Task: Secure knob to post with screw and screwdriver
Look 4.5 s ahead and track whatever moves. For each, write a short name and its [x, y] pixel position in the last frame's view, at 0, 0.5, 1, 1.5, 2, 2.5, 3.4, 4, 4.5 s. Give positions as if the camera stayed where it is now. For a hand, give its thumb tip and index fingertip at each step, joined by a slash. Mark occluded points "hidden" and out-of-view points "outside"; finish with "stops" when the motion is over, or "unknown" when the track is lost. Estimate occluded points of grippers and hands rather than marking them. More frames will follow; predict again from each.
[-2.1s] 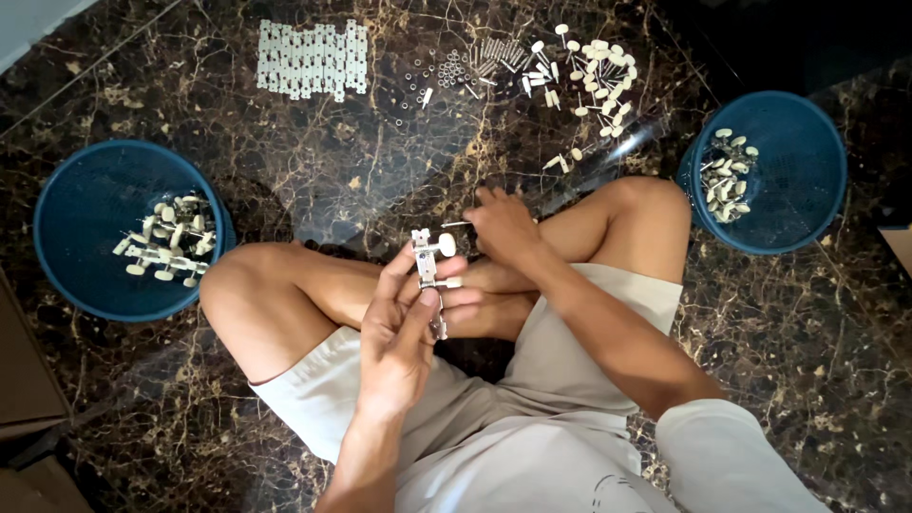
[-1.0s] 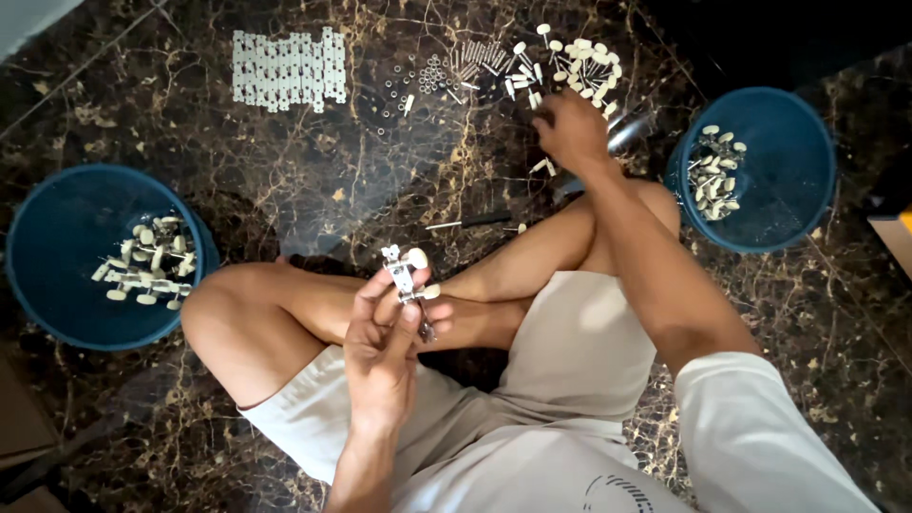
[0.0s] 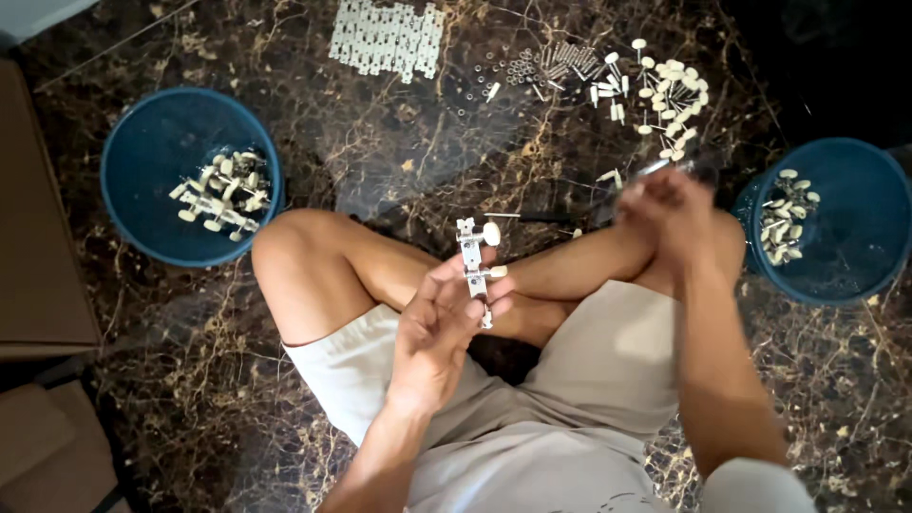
metal guitar tuner plate assembly: [475, 272] [499, 282] [517, 301] [524, 306] [529, 307] [534, 339] [527, 327] [528, 332] [544, 333]
cream tuning knob with worm shaft: hidden hidden [538, 355] [547, 360] [560, 364] [568, 400] [547, 390] [545, 394] [556, 390]
left hand: [478, 303]/[472, 257] [489, 312]/[492, 259] [513, 344]/[489, 266] [524, 354]/[524, 336] [532, 383]/[513, 311] [541, 420]/[505, 290] [533, 412]/[513, 362] [535, 415]/[532, 377] [552, 409]/[536, 379]
right hand: [606, 195]/[621, 181] [527, 338]/[530, 326] [545, 362]/[543, 346] [543, 371]/[554, 340] [545, 375]/[571, 343] [573, 424]/[617, 293] [561, 406]/[551, 366] [557, 410]/[558, 379] [601, 370]/[563, 376]

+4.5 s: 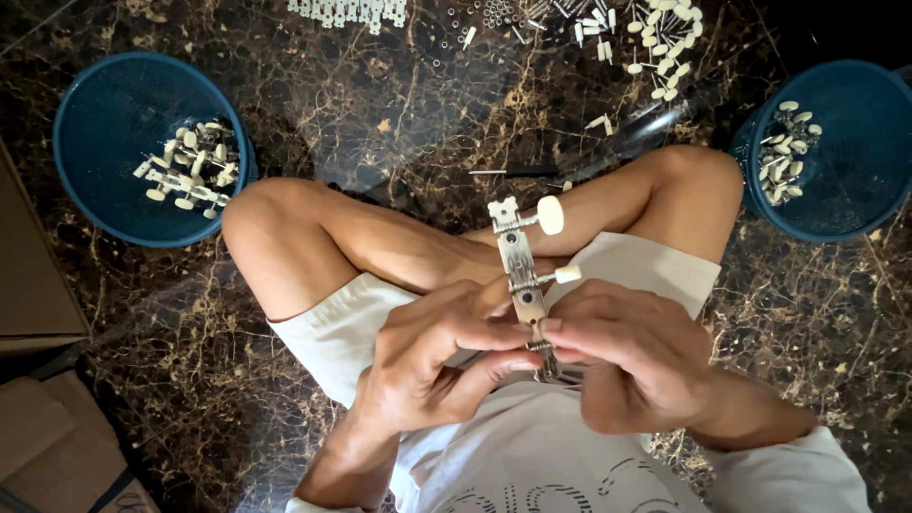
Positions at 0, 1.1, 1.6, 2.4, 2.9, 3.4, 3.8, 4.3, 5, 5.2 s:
metal guitar tuner plate assembly: [524, 285] [514, 266] [512, 258] [506, 278] [533, 294] [522, 277] [518, 260] [507, 253] [481, 246] [444, 236]
cream tuning knob with worm shaft: [542, 343] [546, 324] hidden hidden hidden hidden hidden [530, 305] [504, 284] [476, 269]
left hand: [538, 363]/[518, 333] [495, 194]/[529, 165] [469, 187]/[521, 175] [463, 180]/[524, 214] [478, 191]/[548, 233] [415, 206]/[532, 204] [440, 189]/[526, 200] [470, 156]/[523, 142] [481, 270]/[472, 232] [451, 260]/[439, 226]
right hand: [588, 320]/[547, 328] [524, 332]/[532, 308] [524, 330]/[524, 303] [525, 343]/[525, 320] [547, 361]/[555, 333] [538, 341]/[543, 312] [534, 325]/[540, 301] [531, 312]/[528, 292] [496, 291]/[488, 274] [529, 157]/[533, 153]

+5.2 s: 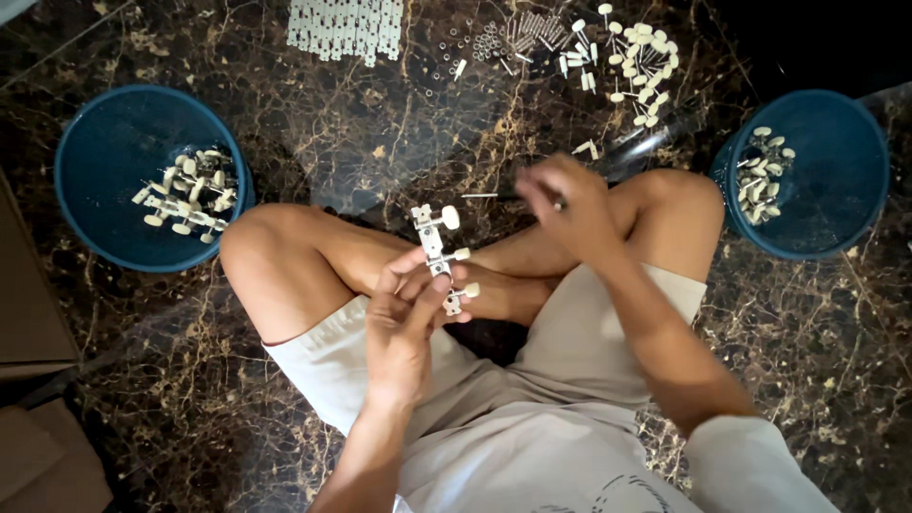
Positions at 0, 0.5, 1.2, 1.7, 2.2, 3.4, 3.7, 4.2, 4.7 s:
metal guitar tuner plate assembly: [436, 259] [431, 269] [446, 254] [426, 250] [443, 246] [467, 286] [458, 268] [444, 254] [416, 254]
cream tuning knob with worm shaft: [467, 291] [461, 298] [478, 283] [465, 276] [489, 267] [503, 307] [494, 288] [482, 274] [458, 277]
white tuner string post: [583, 147] [583, 147] [583, 147] [548, 198] [504, 264] hidden hidden hidden hidden
left hand: [443, 283]/[431, 249] [439, 295]/[427, 264] [455, 282]/[440, 245] [429, 276]/[424, 249] [447, 269]/[436, 246] [473, 308]/[459, 294] [464, 289]/[451, 272] [444, 273]/[430, 253] [418, 276]/[402, 255]
right hand: [518, 183]/[521, 178] [429, 91]/[425, 85] [480, 171]/[479, 147] [585, 156]/[581, 149] [503, 275]/[507, 256] [492, 336]/[498, 298] [486, 321]/[511, 260] [555, 199]/[565, 192] [548, 142]/[554, 136]

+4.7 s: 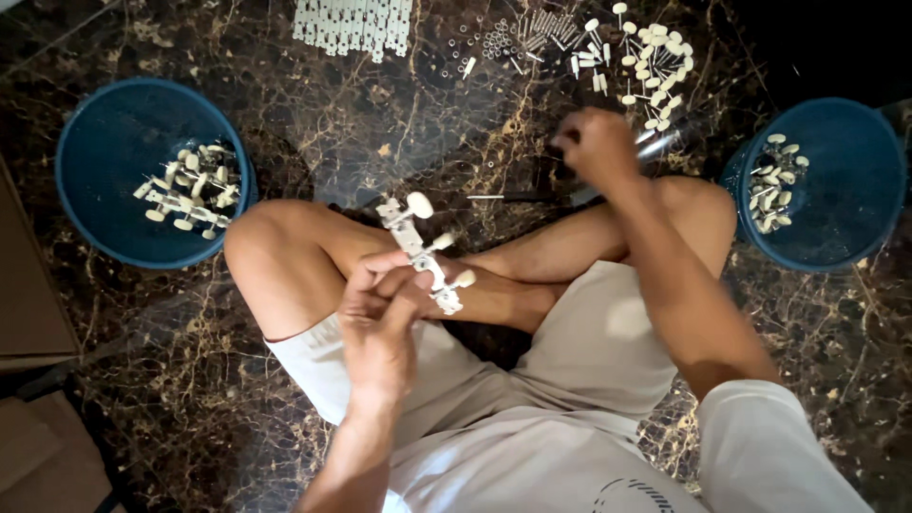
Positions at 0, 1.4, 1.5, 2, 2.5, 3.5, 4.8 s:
metal guitar tuner plate assembly: [420, 256] [423, 262] [420, 260] [449, 249] [446, 256] [452, 257] [463, 257]
cream tuning knob with worm shaft: [462, 281] [468, 288] [468, 284] [505, 274] [505, 281] [507, 286] [514, 287]
left hand: [421, 278]/[406, 257] [430, 283]/[414, 258] [429, 281]/[411, 258] [458, 288]/[434, 267] [467, 289]/[442, 269] [472, 291]/[447, 268] [483, 292]/[461, 269]
right hand: [556, 143]/[562, 136] [486, 181]/[486, 170] [489, 206]/[493, 195] [475, 304]/[489, 300] [474, 307]/[485, 301] [478, 312]/[491, 309] [499, 314]/[518, 306]

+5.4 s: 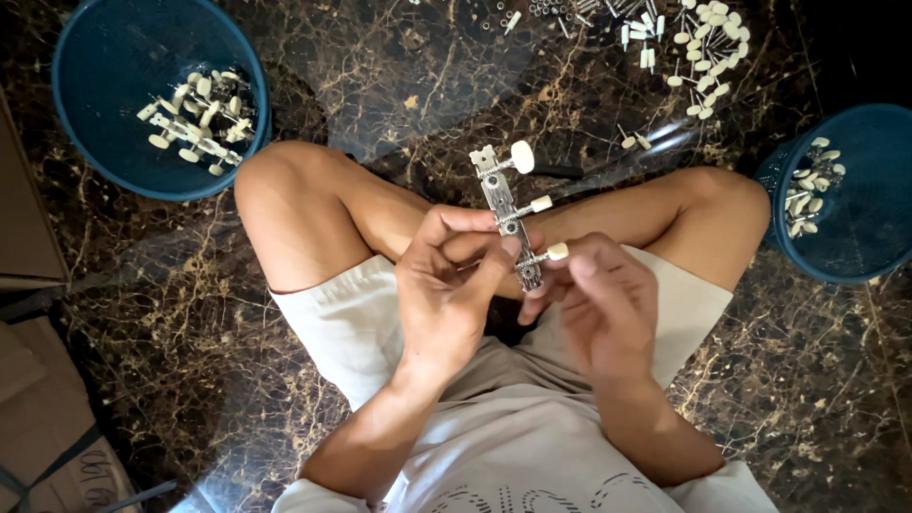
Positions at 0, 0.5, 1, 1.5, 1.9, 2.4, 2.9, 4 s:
metal guitar tuner plate assembly: [507, 218] [485, 266] [495, 241] [512, 224] [526, 230] [525, 228] [499, 223] [444, 211]
cream tuning knob with worm shaft: [553, 252] [530, 312] [545, 285] [561, 265] [571, 270] [566, 270] [544, 262] [494, 247]
left hand: [511, 244]/[494, 223] [492, 302]/[471, 281] [502, 276]/[482, 253] [519, 260]/[496, 239] [535, 269]/[514, 249] [533, 265]/[514, 242] [504, 252]/[484, 235] [451, 238]/[427, 226]
right hand: [578, 260]/[551, 266] [534, 139]/[533, 135] [522, 135]/[522, 138] [576, 313]/[592, 297] [546, 305]/[559, 293] [535, 317]/[562, 282] [571, 182]/[566, 159] [567, 177]/[572, 162]

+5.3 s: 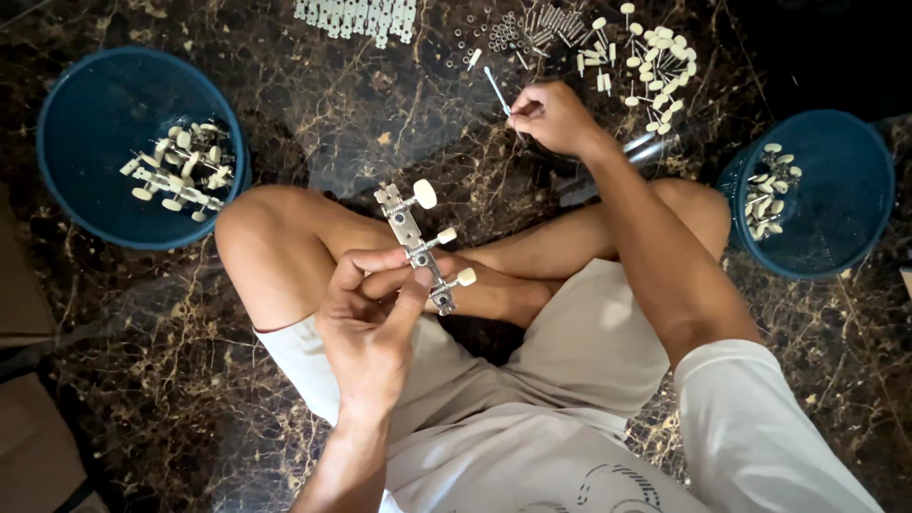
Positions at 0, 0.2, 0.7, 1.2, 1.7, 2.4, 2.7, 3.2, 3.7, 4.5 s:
metal screwdriver shaft: [497, 91] [499, 98] [533, 101] [565, 105] [508, 207] [500, 210] [455, 217] [469, 246] [509, 236] [541, 230]
black screwdriver handle: hidden hidden hidden hidden [505, 243] [515, 274] [515, 274] [515, 274] [515, 274] [560, 265]
left hand: [424, 275]/[402, 263] [421, 272]/[398, 264] [430, 271]/[409, 260] [439, 279]/[424, 260] [425, 271]/[408, 254] [437, 271]/[422, 255] [424, 276]/[407, 260] [421, 276]/[404, 259] [430, 275]/[413, 258] [439, 274]/[422, 259]
right hand: [509, 121]/[510, 121] [510, 126]/[512, 124] [551, 126]/[549, 122] [557, 145]/[554, 117] [499, 226]/[514, 217] [488, 213]/[481, 204] [455, 225]/[455, 218] [472, 253]/[468, 245] [511, 244]/[506, 239] [541, 244]/[536, 236]

